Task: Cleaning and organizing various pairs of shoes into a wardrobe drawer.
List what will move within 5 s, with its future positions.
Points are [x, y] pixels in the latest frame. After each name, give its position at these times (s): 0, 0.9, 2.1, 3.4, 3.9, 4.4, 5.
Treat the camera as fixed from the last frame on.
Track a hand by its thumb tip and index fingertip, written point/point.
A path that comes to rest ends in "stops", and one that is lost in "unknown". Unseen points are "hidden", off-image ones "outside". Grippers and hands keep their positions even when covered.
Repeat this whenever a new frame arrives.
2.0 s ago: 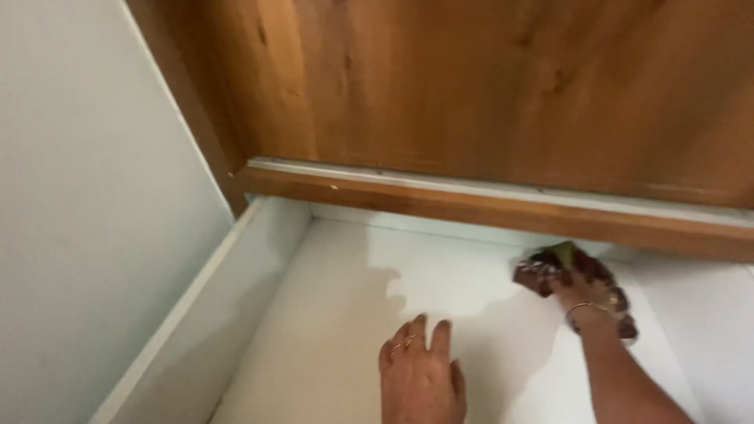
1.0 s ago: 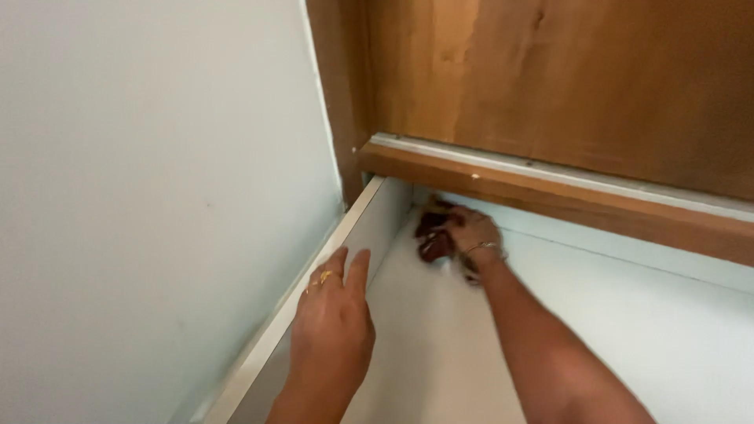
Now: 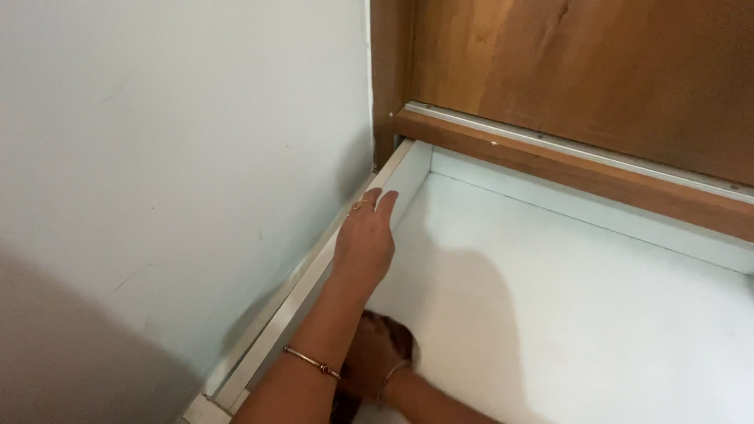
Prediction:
maroon patterned cloth: [379, 347] outside outside outside outside outside outside
left hand: [374, 226]/[388, 194] [404, 291]/[428, 274] outside outside outside outside outside
right hand: [328, 350]/[331, 321] outside outside outside outside outside outside

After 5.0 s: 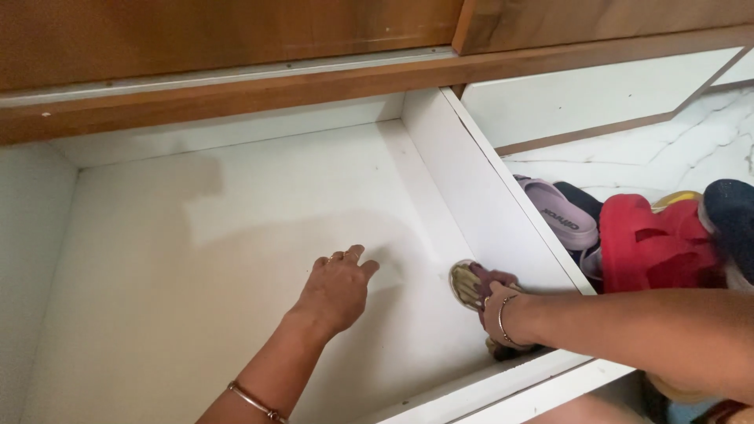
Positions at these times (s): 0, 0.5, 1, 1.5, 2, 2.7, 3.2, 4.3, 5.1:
maroon patterned cloth: [485, 302] [599, 241] [448, 286] [469, 275] [565, 240] [536, 179] [523, 197] [482, 174] [684, 337]
left hand: [348, 284]/[367, 267] [355, 287]/[376, 271] [384, 273]/[399, 263] [407, 287]/[427, 272] [457, 274]/[472, 258] [559, 250]/[507, 177] [532, 240]/[491, 185] [470, 200]/[454, 180] [653, 298]/[662, 270]
right hand: [526, 337]/[514, 324] [645, 287]/[635, 275] [469, 313]/[451, 311] [495, 321]/[470, 302] [592, 279]/[571, 248] [547, 189]/[551, 143] [535, 208]/[534, 169] [502, 172]/[509, 145] [681, 302]/[674, 291]

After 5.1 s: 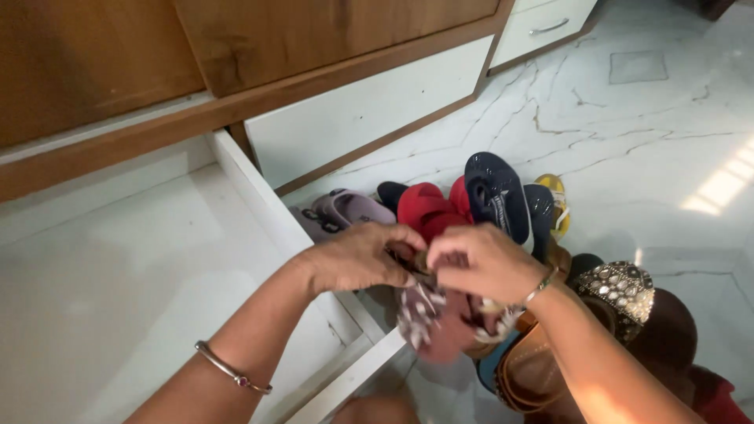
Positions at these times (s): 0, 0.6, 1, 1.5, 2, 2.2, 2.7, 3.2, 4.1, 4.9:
navy slip-on sneaker: [497, 200] [503, 205] [501, 199] [608, 174] [572, 133] [597, 124] [469, 126] [59, 246] outside outside
navy slip-on sneaker: [537, 214] [537, 214] [537, 214] [554, 240] [627, 53] [569, 70] [385, 136] outside outside outside
left hand: [409, 284]/[422, 252] [501, 221]/[485, 194] [501, 226]/[491, 198] [517, 280]/[479, 272] [497, 153]/[480, 125] [456, 142]/[458, 113] [356, 167]/[335, 173] outside outside outside
right hand: [438, 278]/[436, 268] [551, 206]/[539, 194] [493, 258]/[507, 192] [640, 185]/[625, 179] [568, 171]/[579, 164] [565, 168]/[574, 150] [469, 167]/[473, 147] [58, 339]/[108, 275] outside outside

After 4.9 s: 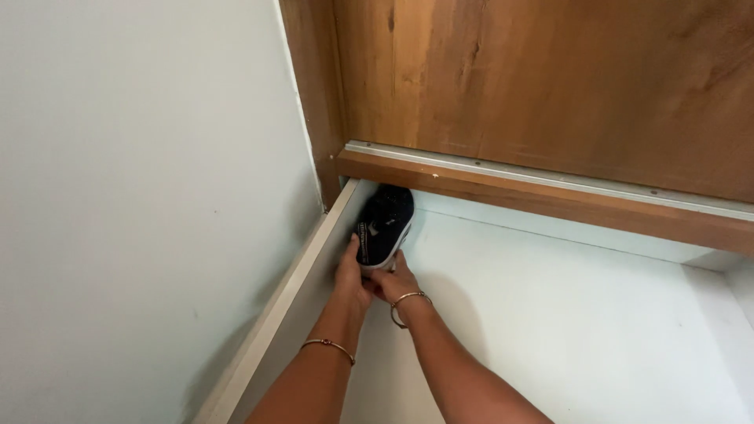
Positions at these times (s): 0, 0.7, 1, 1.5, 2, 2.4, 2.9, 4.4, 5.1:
navy slip-on sneaker: [384, 226] [399, 251] stops
navy slip-on sneaker: [390, 269] [394, 291] stops
red slide sandal: outside outside outside outside outside outside outside outside [462, 338]
red slide sandal: outside outside outside outside outside outside outside outside [542, 372]
left hand: [353, 236]/[370, 238] [657, 283]/[655, 272] outside outside outside outside outside outside [455, 352]/[437, 351]
right hand: [366, 267]/[386, 246] [671, 343]/[648, 298] outside outside outside outside outside outside [556, 331]/[555, 315]

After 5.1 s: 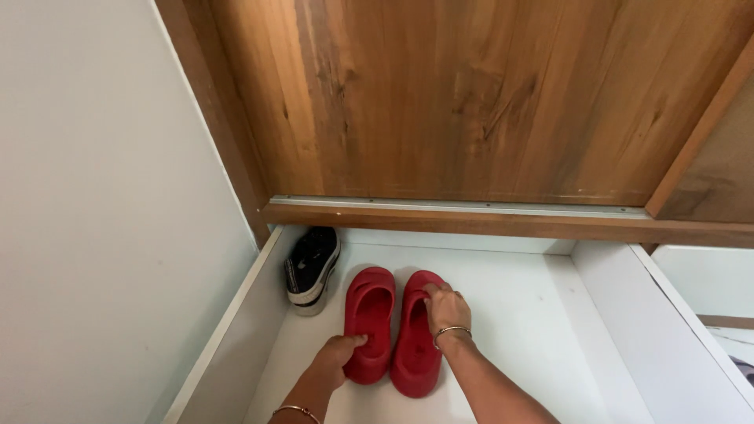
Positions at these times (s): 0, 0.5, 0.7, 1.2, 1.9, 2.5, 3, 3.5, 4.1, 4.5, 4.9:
red slide sandal: [369, 323] [379, 317] [385, 316] [531, 289] [567, 281] [593, 296] [543, 296] [539, 289] [532, 293] stops
red slide sandal: [419, 332] [427, 323] [434, 319] [595, 299] [607, 298] [604, 303] [601, 307] [596, 294] [583, 297] stops
left hand: [364, 335]/[356, 341] [394, 369]/[350, 336] [398, 361]/[360, 337] [550, 331]/[505, 306] [592, 315]/[550, 307] [599, 339]/[560, 301] [550, 327]/[528, 298] [542, 313]/[521, 288] [541, 341]/[550, 321] [548, 342]/[545, 317] [624, 307]/[630, 289]
right hand: [430, 302]/[429, 291] [393, 397]/[418, 353] [408, 377]/[432, 352] [567, 339]/[596, 330] [602, 308]/[608, 303] [615, 319]/[626, 295] [561, 325]/[572, 302] [564, 327]/[579, 308] [597, 343]/[607, 323] [599, 341]/[606, 326] [646, 310]/[642, 291]

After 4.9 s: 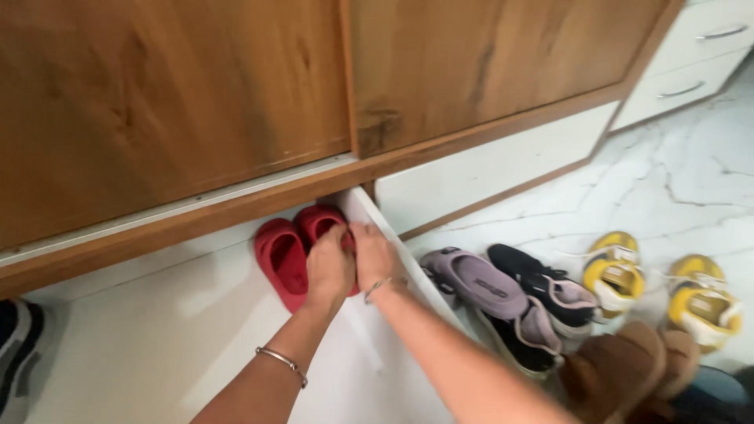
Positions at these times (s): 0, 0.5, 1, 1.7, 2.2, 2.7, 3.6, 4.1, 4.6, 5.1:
lilac slide sandal: [477, 281] [477, 281] [477, 281] [527, 233] [359, 237] [209, 321] [153, 404] [194, 386] outside outside
lilac slide sandal: [436, 277] hidden hidden [476, 259] [300, 315] [168, 378] outside stops
left hand: [346, 250]/[348, 230] [463, 255]/[466, 244] [466, 297]/[464, 256] [469, 293]/[465, 246] [314, 310]/[301, 311] [149, 385]/[190, 374] [136, 385]/[156, 385] [150, 390]/[169, 373] outside [132, 423]/[138, 411]
right hand: [363, 244]/[356, 229] [500, 258]/[496, 252] [458, 292]/[462, 283] [483, 235]/[482, 223] [327, 267]/[302, 240] [224, 345]/[198, 312] [158, 398]/[138, 352] [228, 380]/[241, 333] [179, 398]/[138, 416] [179, 382]/[166, 382]

